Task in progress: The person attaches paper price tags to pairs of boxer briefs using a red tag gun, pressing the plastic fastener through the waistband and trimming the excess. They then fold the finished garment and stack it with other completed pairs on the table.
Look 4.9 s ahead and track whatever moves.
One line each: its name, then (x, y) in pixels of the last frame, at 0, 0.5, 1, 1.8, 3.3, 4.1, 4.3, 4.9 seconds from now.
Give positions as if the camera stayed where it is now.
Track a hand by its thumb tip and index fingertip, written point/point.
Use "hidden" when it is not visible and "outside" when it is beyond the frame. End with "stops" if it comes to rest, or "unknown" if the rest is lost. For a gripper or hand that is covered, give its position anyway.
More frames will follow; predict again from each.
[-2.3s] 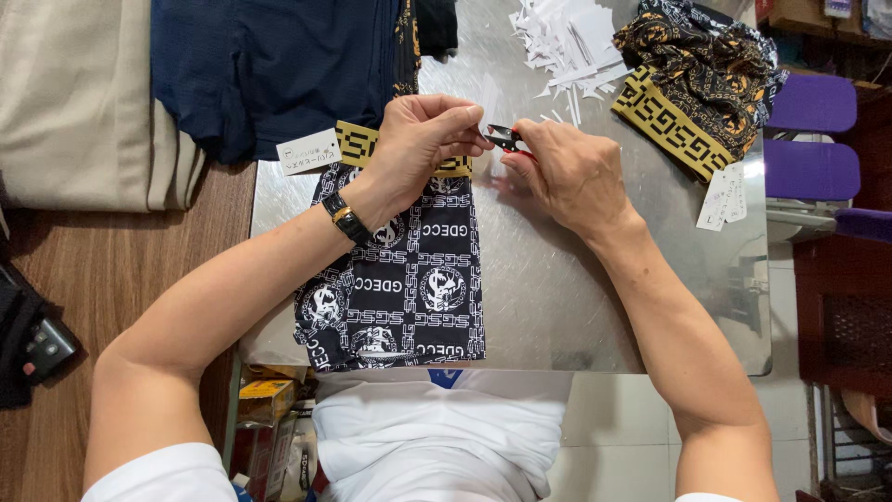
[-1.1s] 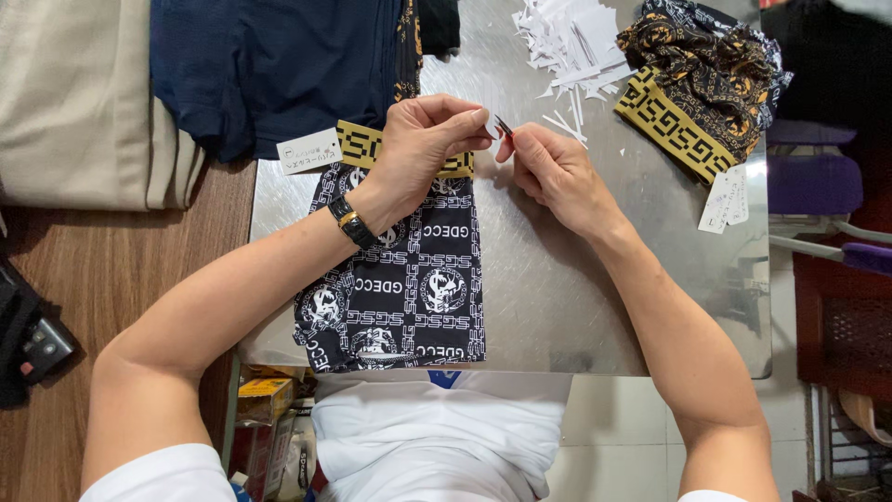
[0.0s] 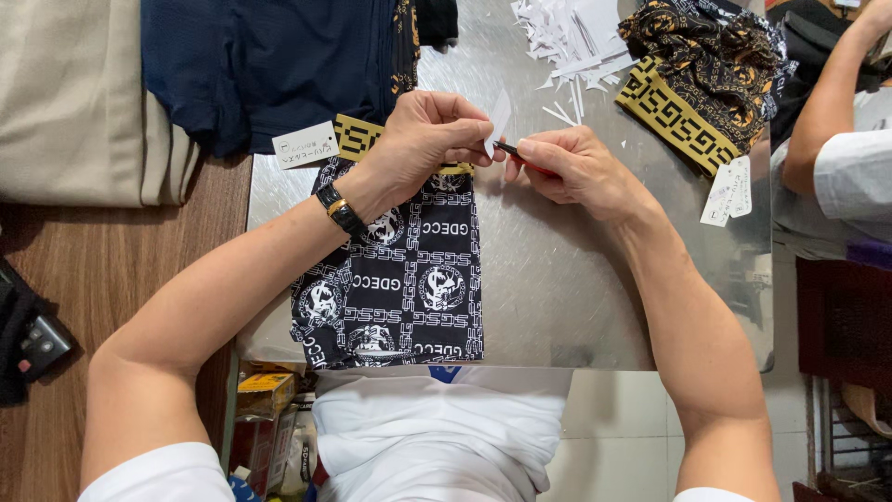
red thread snips: (530, 162) (525, 135) (523, 138) (508, 128) (509, 142) (527, 115) (530, 133) (513, 132)
left hand: (484, 123)/(487, 128) (480, 107)/(487, 113) (475, 106)/(484, 112) (474, 103)/(479, 107) (478, 120)/(479, 124) (477, 112)/(479, 116) stops
right hand: (525, 143)/(514, 180) (530, 131)/(513, 155) (503, 144)/(522, 122) (524, 124)/(502, 151) (520, 135)/(506, 168) (524, 126)/(515, 132) (507, 136)/(521, 124) (499, 139)/(511, 124)

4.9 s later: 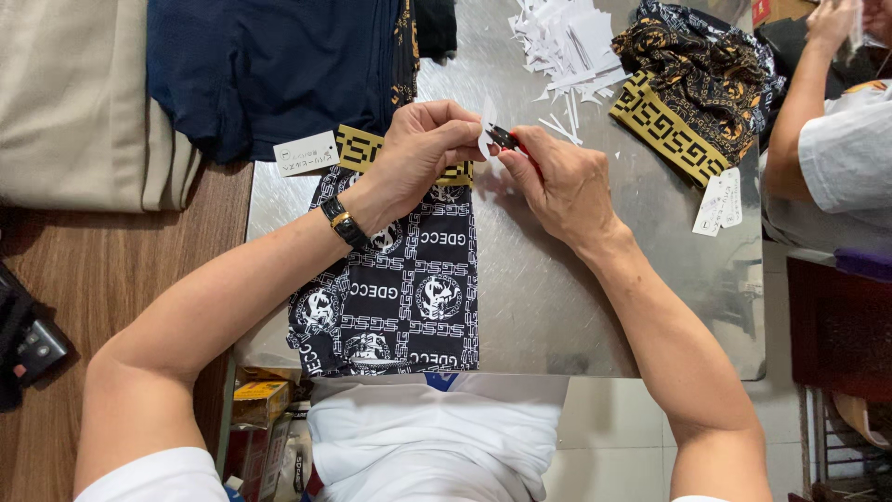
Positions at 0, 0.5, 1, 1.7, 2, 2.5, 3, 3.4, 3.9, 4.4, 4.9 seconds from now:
red thread snips: (514, 145) (515, 133) (506, 140) (505, 141) (530, 158) (520, 165) (512, 158) (512, 158) (527, 163) (597, 124) (597, 124)
notched white paper piece: (486, 139) (487, 137) (489, 138) (487, 140) (478, 139) (480, 142) (481, 143) (481, 144) (481, 142) (504, 162) (504, 160)
left hand: (476, 123)/(483, 129) (478, 124)/(482, 126) (477, 127)/(483, 126) (478, 128)/(483, 127) (473, 127)/(471, 129) (477, 142)/(470, 142) (479, 146)/(470, 148) (480, 144)/(470, 148) (476, 140)/(473, 140) (495, 160)/(492, 161) (490, 155)/(489, 153)
right hand: (501, 151)/(513, 138) (532, 131)/(508, 162) (523, 135)/(502, 165) (522, 135)/(500, 165) (527, 138)/(512, 172) (519, 146)/(507, 183) (519, 147)/(507, 181) (520, 146)/(507, 183) (532, 141)/(518, 174) (516, 146)/(523, 126) (515, 158)/(512, 138)

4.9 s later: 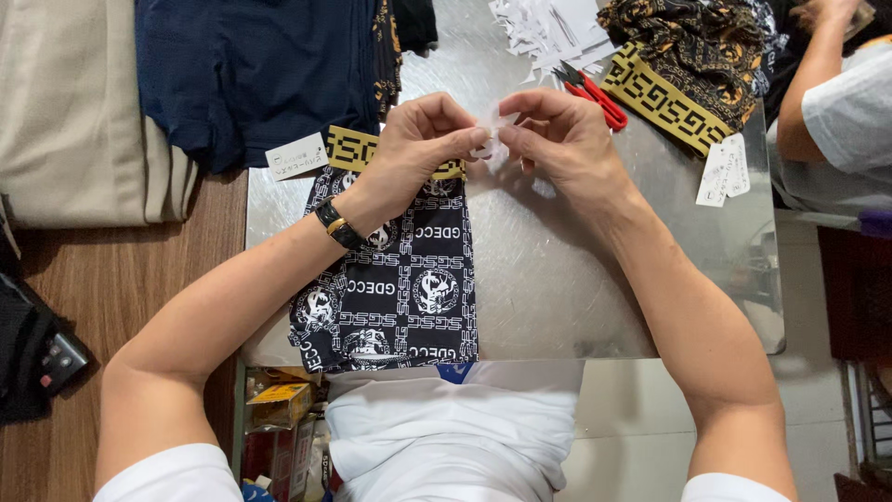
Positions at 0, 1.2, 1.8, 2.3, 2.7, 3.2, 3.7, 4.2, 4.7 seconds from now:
black and white patterned boxer briefs: (392, 265) (392, 265) (392, 265) (392, 265) (392, 265) (392, 265) (381, 269) (291, 310) (240, 55)
notched white paper piece: (493, 139) (490, 163) (473, 168) (473, 168) hidden hidden hidden (412, 282) (367, 111)
left hand: (478, 135)/(477, 132) (464, 192)/(457, 143) (462, 194)/(453, 144) (452, 193)/(439, 142) (450, 195)/(431, 153) (455, 195)/(432, 164) (447, 205)/(422, 153) (156, 262)/(158, 237) outside
right hand: (502, 135)/(498, 115) (506, 154)/(504, 153) (485, 133)/(486, 114) (426, 62)/(405, 41) (450, 157)/(449, 140) (443, 172)/(460, 156) (441, 171)/(448, 144) (371, 253)/(381, 228) outside

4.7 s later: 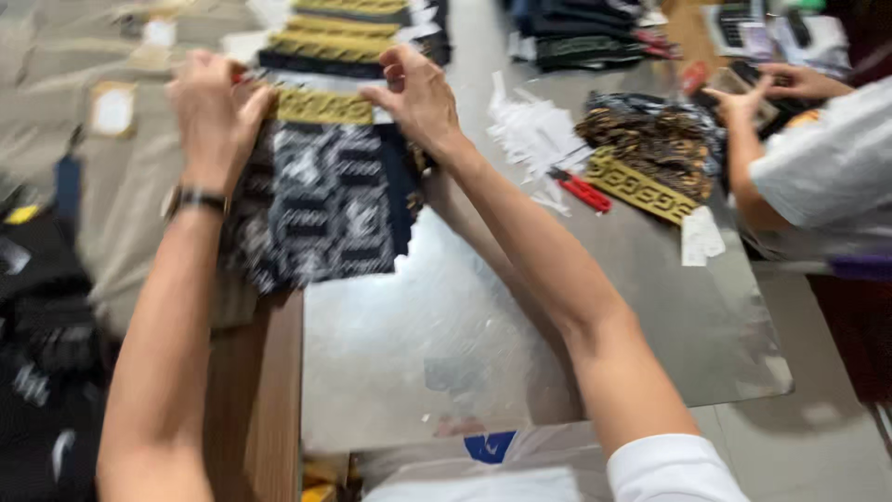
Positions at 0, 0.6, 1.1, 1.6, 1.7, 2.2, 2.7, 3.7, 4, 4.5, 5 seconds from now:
black and white patterned boxer briefs: (329, 184) (318, 202) stops
notched white paper piece: (448, 217) (401, 125) (401, 125) (401, 125) (401, 125) (401, 125) (401, 125) (401, 125) hidden hidden hidden
black and gold patterned boxer briefs: (647, 162) (647, 162) (648, 166) (649, 166) (654, 157) (662, 192) (679, 270) (537, 335) (565, 344) (569, 364) outside
left hand: (293, 74)/(263, 50) (457, 310)/(461, 283) (459, 312)/(460, 287) (461, 313)/(461, 286) (461, 313)/(461, 286) (461, 312)/(459, 286) (582, 272)/(581, 210) (494, 338)/(483, 311) (483, 360)/(509, 351) (508, 371)/(493, 350) (510, 476)/(490, 457)
right hand: (347, 71)/(371, 35) (691, 202)/(714, 204) (665, 220)/(682, 215) (695, 193)/(697, 189) (706, 183)/(709, 185) unknown

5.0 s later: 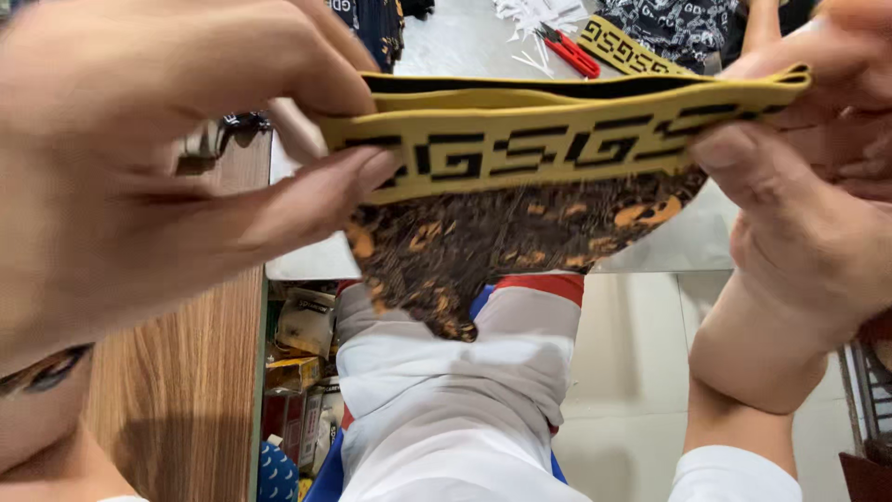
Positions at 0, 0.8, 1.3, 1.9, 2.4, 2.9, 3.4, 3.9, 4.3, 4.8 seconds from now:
black and gold patterned boxer briefs: (516, 202) (436, 179) stops
white paper slip: hidden hidden hidden (529, 39) outside (495, 45) (506, 42) (507, 51) (506, 57) (508, 65)
left hand: (377, 149)/(355, 121) (410, 62)/(417, 49) (458, 141)/(465, 81) (458, 139)/(465, 82) (459, 139)/(465, 76) (498, 46)/(495, 46) (488, 45)/(498, 39) (496, 57)/(501, 41) (490, 53)/(497, 47) (493, 59)/(498, 58)
right hand: (694, 118)/(732, 89) outside unknown

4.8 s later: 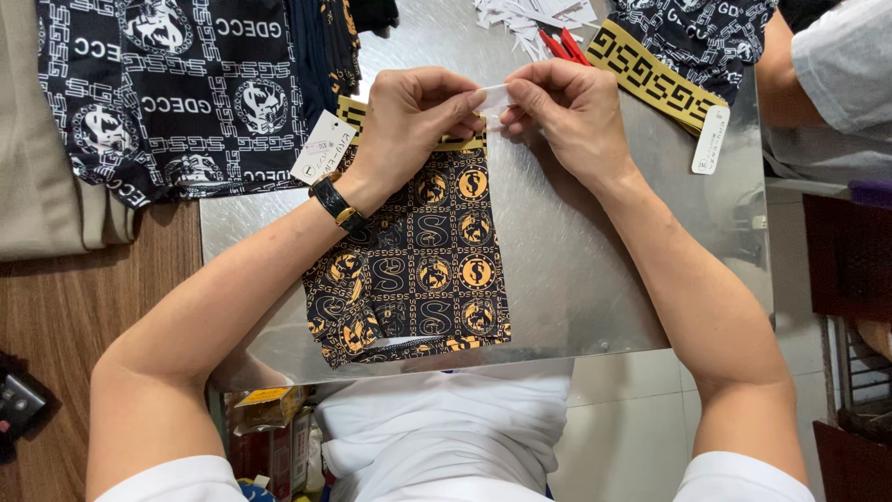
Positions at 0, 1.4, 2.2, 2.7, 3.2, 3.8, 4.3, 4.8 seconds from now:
red thread snips: (566, 49) (566, 49) (572, 39) (561, 35) (507, 79) (503, 86) stops
white paper slip: (493, 100) (461, 90) (480, 74) (470, 61) (458, 29) (470, 43) (470, 43) (477, 55)
left hand: (475, 97)/(480, 92) (477, 91)/(481, 86) (478, 96)/(481, 81) (475, 87)/(479, 66) (464, 59)/(467, 37) (477, 73)/(474, 42) (477, 73)/(476, 43) (483, 84)/(482, 57)
right hand: (517, 84)/(508, 87) (546, 65)/(546, 57) (583, 57)/(594, 50) (578, 48)/(545, 68) (515, 93)/(497, 97) (508, 99)/(497, 103) stops

